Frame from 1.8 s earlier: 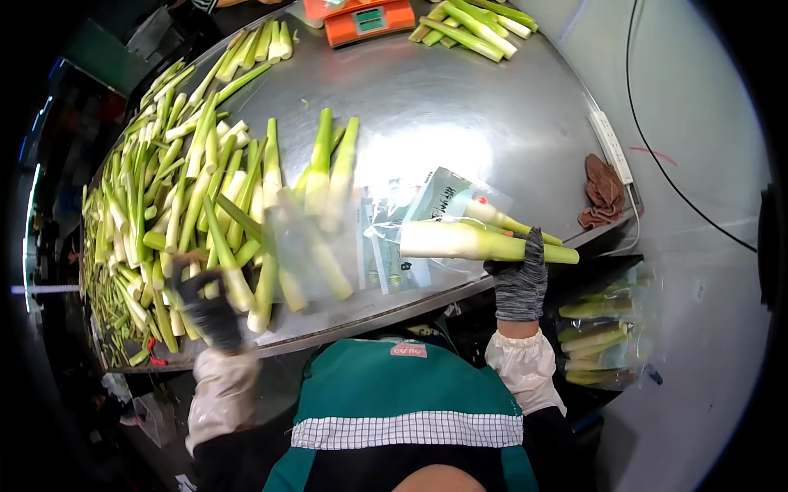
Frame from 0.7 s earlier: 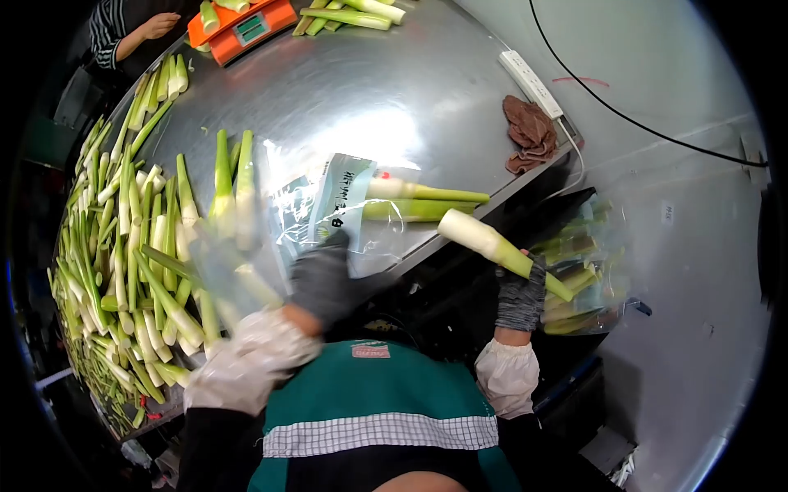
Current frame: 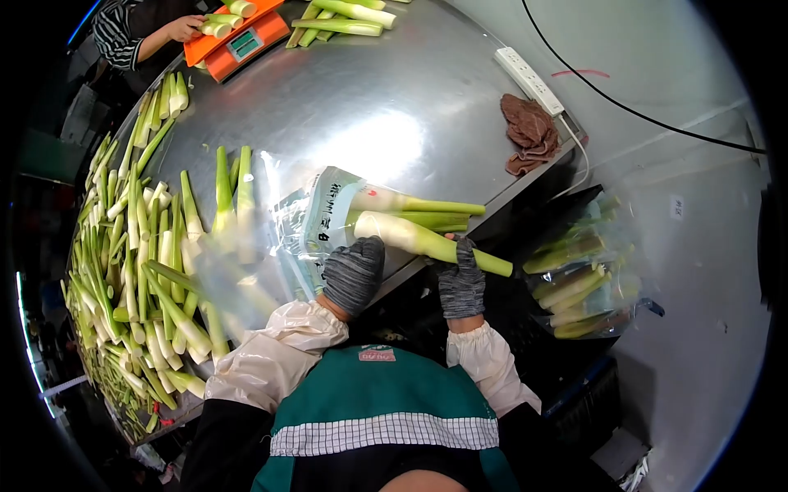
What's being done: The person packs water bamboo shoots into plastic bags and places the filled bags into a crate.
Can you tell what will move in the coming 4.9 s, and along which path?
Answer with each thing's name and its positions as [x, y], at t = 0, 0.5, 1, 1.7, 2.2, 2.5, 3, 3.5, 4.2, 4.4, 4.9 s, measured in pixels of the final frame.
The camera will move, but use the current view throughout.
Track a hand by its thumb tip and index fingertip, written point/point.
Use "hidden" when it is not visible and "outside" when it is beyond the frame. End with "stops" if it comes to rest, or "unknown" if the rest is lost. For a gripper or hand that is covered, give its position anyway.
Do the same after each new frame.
thick water bamboo shoot: [431, 242] [390, 252] [383, 249] [341, 179] [259, 128] [449, 193] [626, 375] [561, 290] hidden hidden hidden
printed plastic bag with two shoots inside: [339, 215] [331, 221] [339, 219] [326, 193] [358, 135] [482, 168] [640, 375] [566, 299] hidden hidden hidden
left hand: [378, 252]/[376, 249] [375, 274]/[363, 268] [359, 268]/[350, 271] [236, 197]/[216, 222] [197, 102]/[191, 134] [320, 90]/[305, 95] [634, 295]/[652, 284] [569, 260]/[565, 253] [547, 218]/[542, 208] [396, 232]/[399, 226] [327, 286]/[289, 248]
right hand: [464, 245]/[458, 239] [402, 257]/[401, 247] [405, 204]/[408, 194] [423, 133]/[419, 146] [565, 80]/[566, 104] [694, 194]/[676, 214] [696, 402]/[686, 412] [598, 319]/[596, 321] [510, 267]/[507, 268] [525, 271]/[519, 274] [361, 232]/[370, 220]

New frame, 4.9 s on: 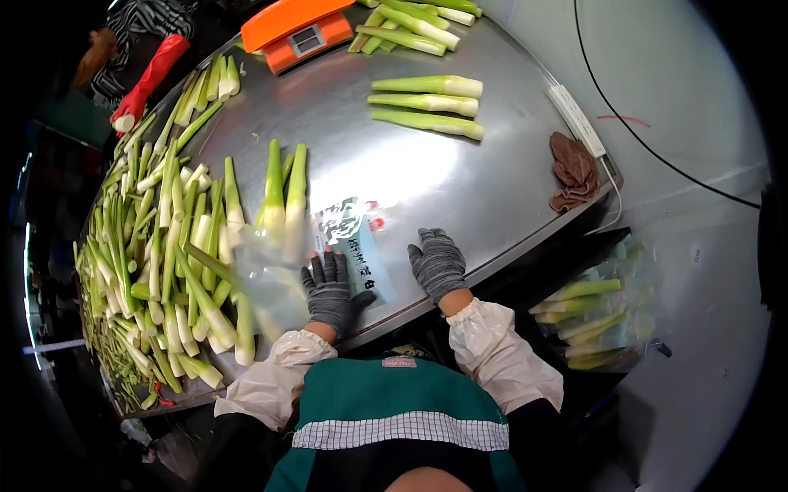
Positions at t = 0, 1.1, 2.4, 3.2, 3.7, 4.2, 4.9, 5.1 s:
bunch of three water bamboo shoots: [428, 105] [428, 105] [428, 105] [428, 105] [433, 93] [451, 109] [491, 226] [502, 252]
clear printed plastic bag: [357, 252] [373, 251] [348, 199] [268, 186] [239, 154] [282, 143] [341, 179] [360, 177]
left hand: [369, 295]/[337, 252] [359, 290]/[354, 266] [341, 261]/[340, 242] [200, 191]/[203, 185] [213, 153]/[204, 151] [248, 142]/[243, 134] [365, 217]/[363, 214] [380, 216]/[376, 208]
right hand: [414, 247]/[423, 237] [410, 240]/[410, 231] [319, 241]/[332, 239] [341, 188]/[338, 136] [396, 105]/[386, 76] [400, 107]/[412, 97] [556, 228]/[552, 217] [557, 262]/[557, 251]

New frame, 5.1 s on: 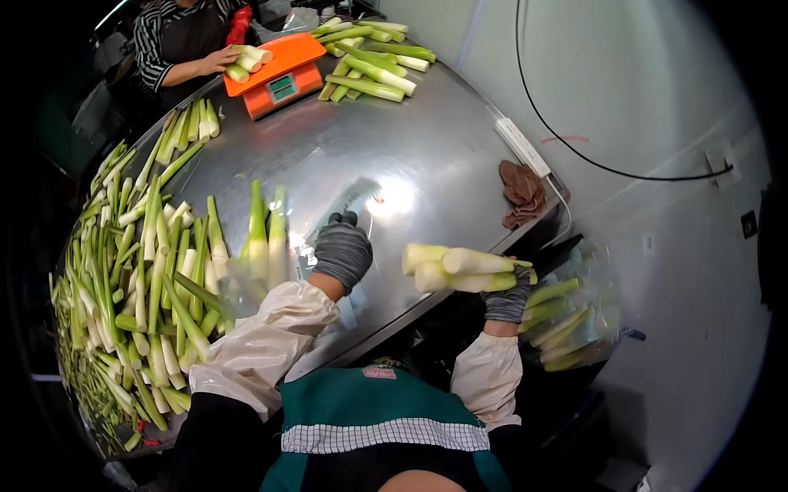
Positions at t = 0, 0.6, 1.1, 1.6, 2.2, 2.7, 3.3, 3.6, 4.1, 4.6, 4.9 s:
bunch of three water bamboo shoots: [465, 268] [456, 265] [436, 245] [436, 248] [435, 248] [435, 249] [434, 246] [433, 245] [434, 233] [400, 230] [441, 209]
clear printed plastic bag: [339, 209] [351, 224] [350, 210] [352, 214] [340, 227] [338, 229] [338, 230] [341, 230] [346, 221] [322, 223] [373, 176]
left hand: [357, 242]/[353, 236] [383, 228]/[377, 231] [385, 229]/[372, 230] [383, 215]/[371, 222] [377, 230]/[390, 222] [383, 232]/[385, 226] [372, 243]/[363, 229] [380, 254]/[370, 247] [376, 248]/[374, 244] [366, 244]/[369, 236] [392, 228]/[398, 217]
right hand: [515, 266]/[513, 258] [506, 270]/[505, 266] [473, 248]/[477, 246] [470, 253]/[479, 248] [473, 250]/[478, 246] [471, 253]/[478, 245] [467, 250]/[475, 243] [467, 249]/[475, 238] [465, 235]/[479, 222] [431, 227]/[441, 224] [461, 229]/[479, 219]

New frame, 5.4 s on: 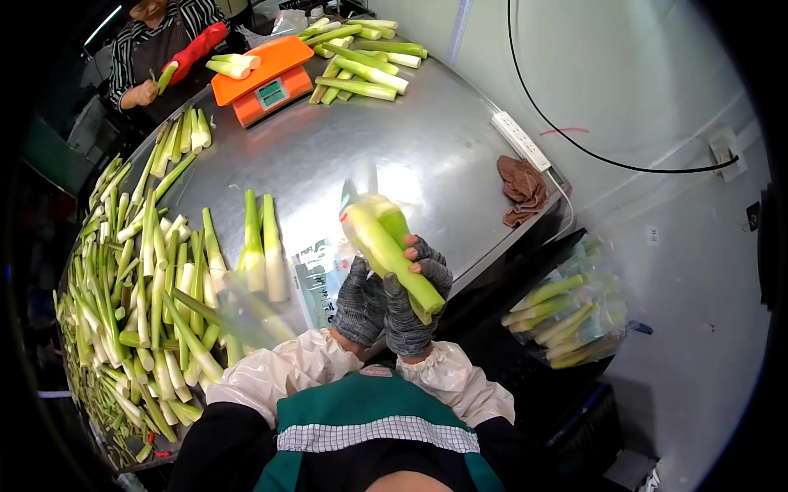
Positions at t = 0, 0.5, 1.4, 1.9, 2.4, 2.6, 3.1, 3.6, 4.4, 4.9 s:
bunch of three water bamboo shoots: [392, 255] [348, 271] [330, 214] [315, 186] [357, 131] [358, 148] [352, 145] [601, 280] [574, 366] hidden
clear printed plastic bag: [367, 221] [339, 229] [344, 222] [326, 206] [345, 157] [352, 147] [358, 131] [612, 273] [587, 370] hidden
left hand: [363, 258]/[391, 250] [344, 270]/[353, 261] [315, 219]/[326, 227] [294, 190]/[303, 199] [285, 111]/[285, 126] [296, 98]/[295, 116] [277, 76]/[286, 84] [588, 142]/[602, 120] [601, 341]/[596, 341] [609, 335]/[613, 329]
right hand: [384, 279]/[409, 272] [341, 302]/[357, 281] [376, 206]/[374, 179] [368, 185]/[368, 183] [400, 134]/[399, 142] [416, 137]/[421, 142] [464, 132]/[449, 128] [640, 298]/[640, 295] [601, 386]/[599, 385] [547, 362]/[548, 362]

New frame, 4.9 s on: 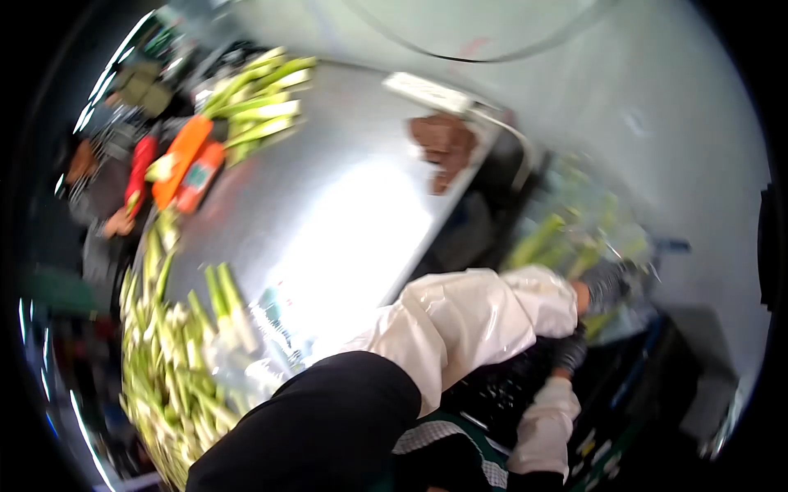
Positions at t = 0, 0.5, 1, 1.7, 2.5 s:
clear printed plastic bag: hidden [285, 309] [272, 329] [268, 330] [203, 299]
left hand: [620, 287]/[626, 275] [311, 341]/[284, 311] [276, 343]/[269, 333] [267, 338]/[250, 319] [207, 337]/[210, 316]
right hand: [564, 329]/[568, 326] [412, 308]/[415, 303] [297, 307]/[308, 306] [291, 327]/[300, 329] [200, 327]/[206, 327]

